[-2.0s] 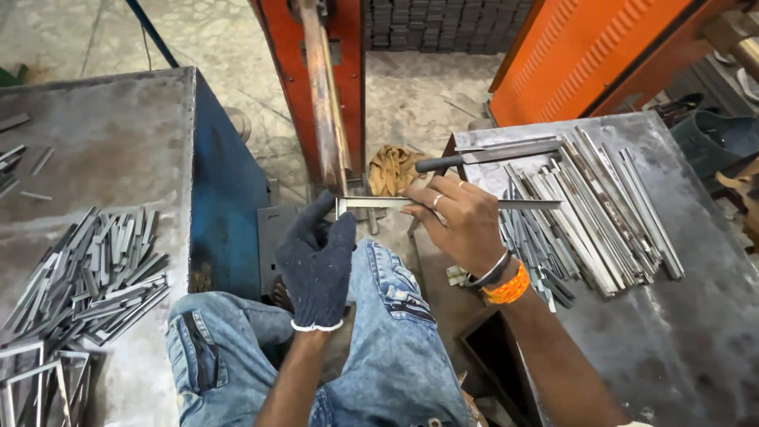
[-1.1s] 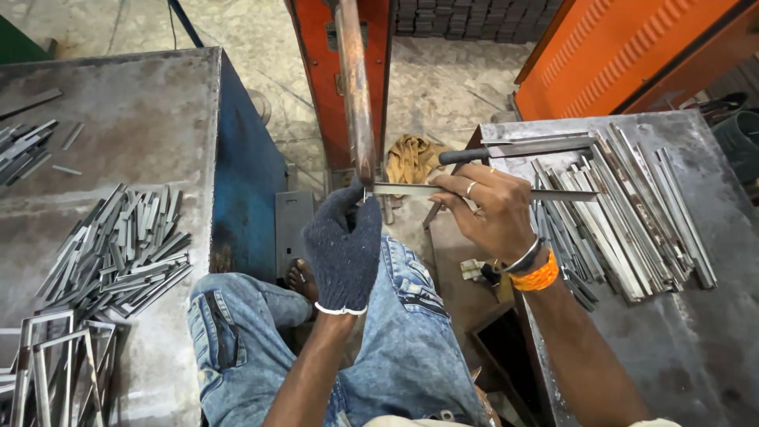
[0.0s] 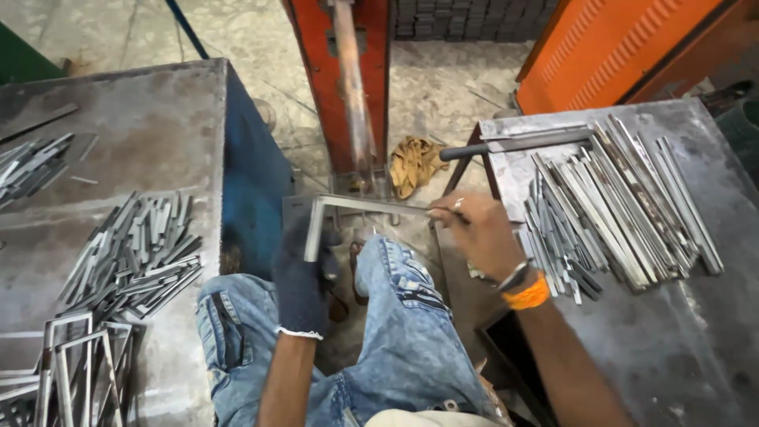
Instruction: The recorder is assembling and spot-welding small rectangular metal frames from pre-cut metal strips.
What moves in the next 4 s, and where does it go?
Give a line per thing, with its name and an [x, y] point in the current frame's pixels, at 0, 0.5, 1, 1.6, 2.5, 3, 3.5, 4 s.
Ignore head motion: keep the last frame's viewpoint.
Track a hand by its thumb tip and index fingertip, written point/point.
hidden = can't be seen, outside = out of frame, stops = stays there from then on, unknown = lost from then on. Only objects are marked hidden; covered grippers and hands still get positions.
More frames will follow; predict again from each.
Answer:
welded rectangular metal frame: [391, 209] [356, 236] [375, 235] [378, 240] [312, 240] [253, 233] [240, 219] [254, 222]
short metal strip: hidden hidden hidden hidden [432, 239] [386, 219] [371, 206] [381, 211]
left hand: [315, 234]/[322, 215] [414, 250]/[415, 240] [422, 242]/[425, 239] [425, 247]/[431, 245] [352, 228]/[358, 224] [299, 217]/[302, 210] [282, 204]/[284, 198] [298, 205]/[301, 202]
right hand: [438, 215]/[436, 208] [443, 258]/[437, 251] [523, 247]/[538, 239] [555, 241]/[562, 242] [426, 255]/[436, 221] [382, 234]/[388, 200] [365, 217]/[369, 186] [377, 223]/[380, 191]

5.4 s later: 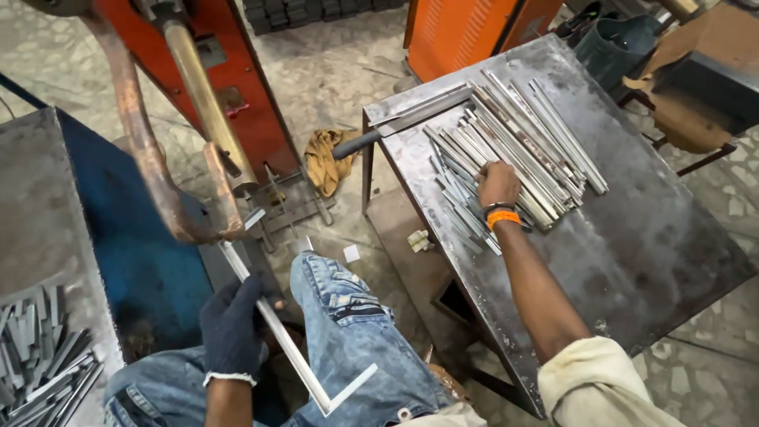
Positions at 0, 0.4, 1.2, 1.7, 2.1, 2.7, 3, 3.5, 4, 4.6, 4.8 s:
welded rectangular metal frame: [279, 330] [283, 322] [228, 357] [246, 401] [268, 366] [260, 362] [307, 328] [343, 200] [347, 204] [348, 214] [354, 209]
long metal strip: hidden [495, 178] [461, 176] [302, 338] [296, 339] [293, 335] hidden hidden hidden hidden hidden
left hand: [252, 278]/[264, 280] [258, 276]/[268, 279] [195, 306]/[190, 283] [199, 338]/[165, 301] [200, 327]/[171, 295] [194, 327]/[165, 293] [258, 329]/[202, 306] [239, 252]/[202, 250] [238, 238]/[228, 221] [241, 244]/[226, 225] [246, 246]/[218, 227]
right hand: [478, 176]/[483, 175] [478, 172]/[477, 172] [456, 168]/[469, 144] [289, 332]/[279, 281] [281, 329]/[270, 278] [278, 329]/[268, 278] [312, 297]/[302, 253] [280, 206]/[265, 192] [283, 209]/[259, 197] [296, 215]/[260, 205] [295, 212]/[279, 203]

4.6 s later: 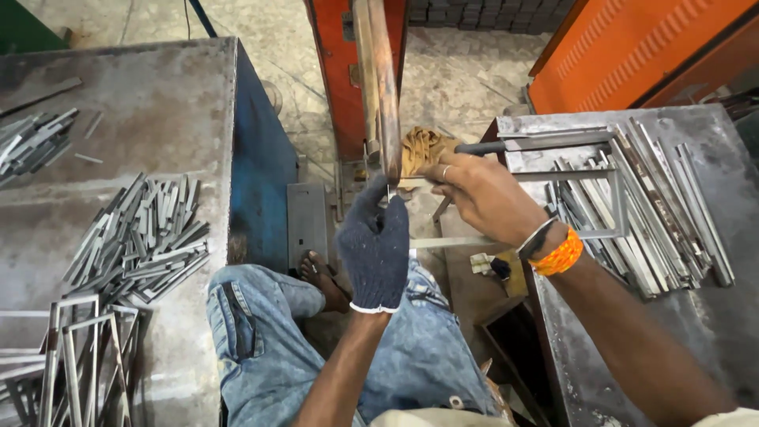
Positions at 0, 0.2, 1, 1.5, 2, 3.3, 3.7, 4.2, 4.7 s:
welded rectangular metal frame: [504, 209] [510, 206] [330, 279] [292, 278] [271, 254] [284, 240] [181, 267] [72, 387] [82, 383]
left hand: [395, 200]/[386, 178] [401, 202]/[379, 177] [382, 240]/[394, 229] [270, 220]/[311, 260] [262, 184]/[300, 232] [283, 170]/[307, 210] [247, 196]/[256, 243] [77, 348]/[77, 371] [183, 287]/[177, 276]
right hand: [448, 192]/[420, 171] [444, 189]/[431, 175] [463, 227]/[470, 192] [419, 242]/[419, 221] [398, 221]/[404, 192] [405, 208]/[411, 180] [368, 243]/[380, 230] [334, 280]/[334, 266] [355, 278]/[357, 266]

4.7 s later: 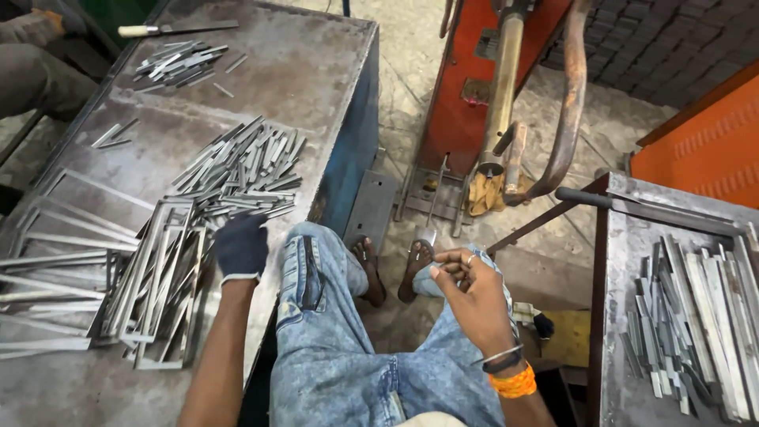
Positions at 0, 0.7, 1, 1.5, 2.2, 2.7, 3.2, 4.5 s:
short metal strip: hidden hidden [290, 180] [447, 265] [496, 278] [477, 272] [466, 223] [500, 206]
long metal strip forming a partial frame: hidden hidden hidden hidden hidden [708, 312] [653, 221] [617, 241]
left hand: [265, 230]/[265, 219] [275, 188]/[273, 191] [276, 170]/[277, 170] [443, 248]/[445, 231] [501, 266]/[506, 258] [487, 263]/[489, 248] [470, 232]/[470, 208] [503, 215]/[493, 184]
right hand: [433, 272]/[437, 262] [456, 289]/[458, 280] [461, 291]/[463, 281] [445, 279]/[445, 277] [671, 302]/[674, 300] [698, 293]/[701, 294] [658, 234]/[659, 228] [586, 239]/[594, 223]

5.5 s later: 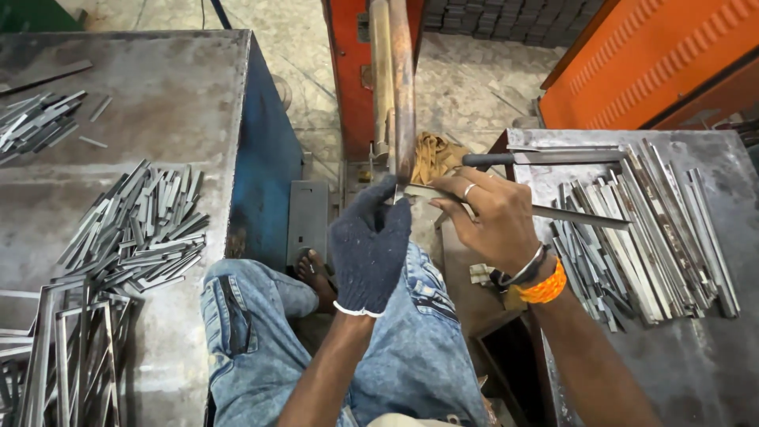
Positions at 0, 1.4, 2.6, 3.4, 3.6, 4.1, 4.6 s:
long metal strip forming a partial frame: [512, 206] [515, 210] [524, 231] [393, 232] [337, 252] [360, 257] [339, 250]
left hand: [402, 203]/[393, 182] [403, 205]/[356, 162] [398, 228]/[400, 221] [330, 265]/[311, 217] [372, 267]/[376, 263] [427, 265]/[431, 259] [407, 252]/[408, 243]
right hand: [433, 201]/[435, 184] [441, 205]/[443, 182] [498, 230]/[498, 214] [457, 253]/[452, 246] [417, 278]/[416, 271] [541, 272]/[544, 271] [556, 275]/[565, 279]

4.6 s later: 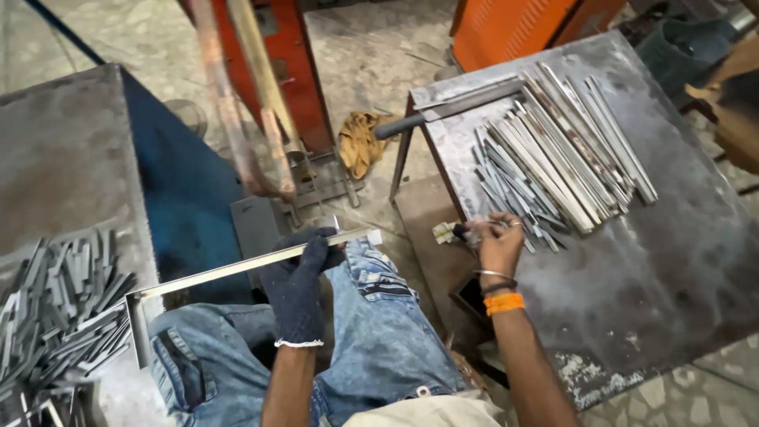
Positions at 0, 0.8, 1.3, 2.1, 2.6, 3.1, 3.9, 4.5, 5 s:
long metal strip forming a partial frame: [249, 263] [158, 263] [154, 253] [179, 264] [273, 283] [345, 297] [360, 294] [364, 286] [358, 290]
short metal strip: [486, 225] [305, 211] [299, 205] [313, 209] hidden hidden hidden hidden hidden
long metal strip: hidden hidden hidden hidden hidden hidden [539, 165] [532, 148] [530, 139]
left hand: [320, 242]/[320, 233] [235, 220]/[235, 215] [228, 210]/[233, 206] [247, 229]/[263, 229] [325, 241]/[321, 231] [341, 226]/[350, 234] [356, 222]/[368, 230] [362, 217]/[366, 213] [353, 221]/[359, 218]
right hand: [483, 215]/[493, 216] [304, 226]/[302, 192] [298, 214]/[294, 184] [313, 223]/[327, 164] [392, 219]/[384, 198] [526, 170]/[531, 169] [523, 164]/[523, 162] [526, 139]/[529, 139] [518, 136]/[529, 122]

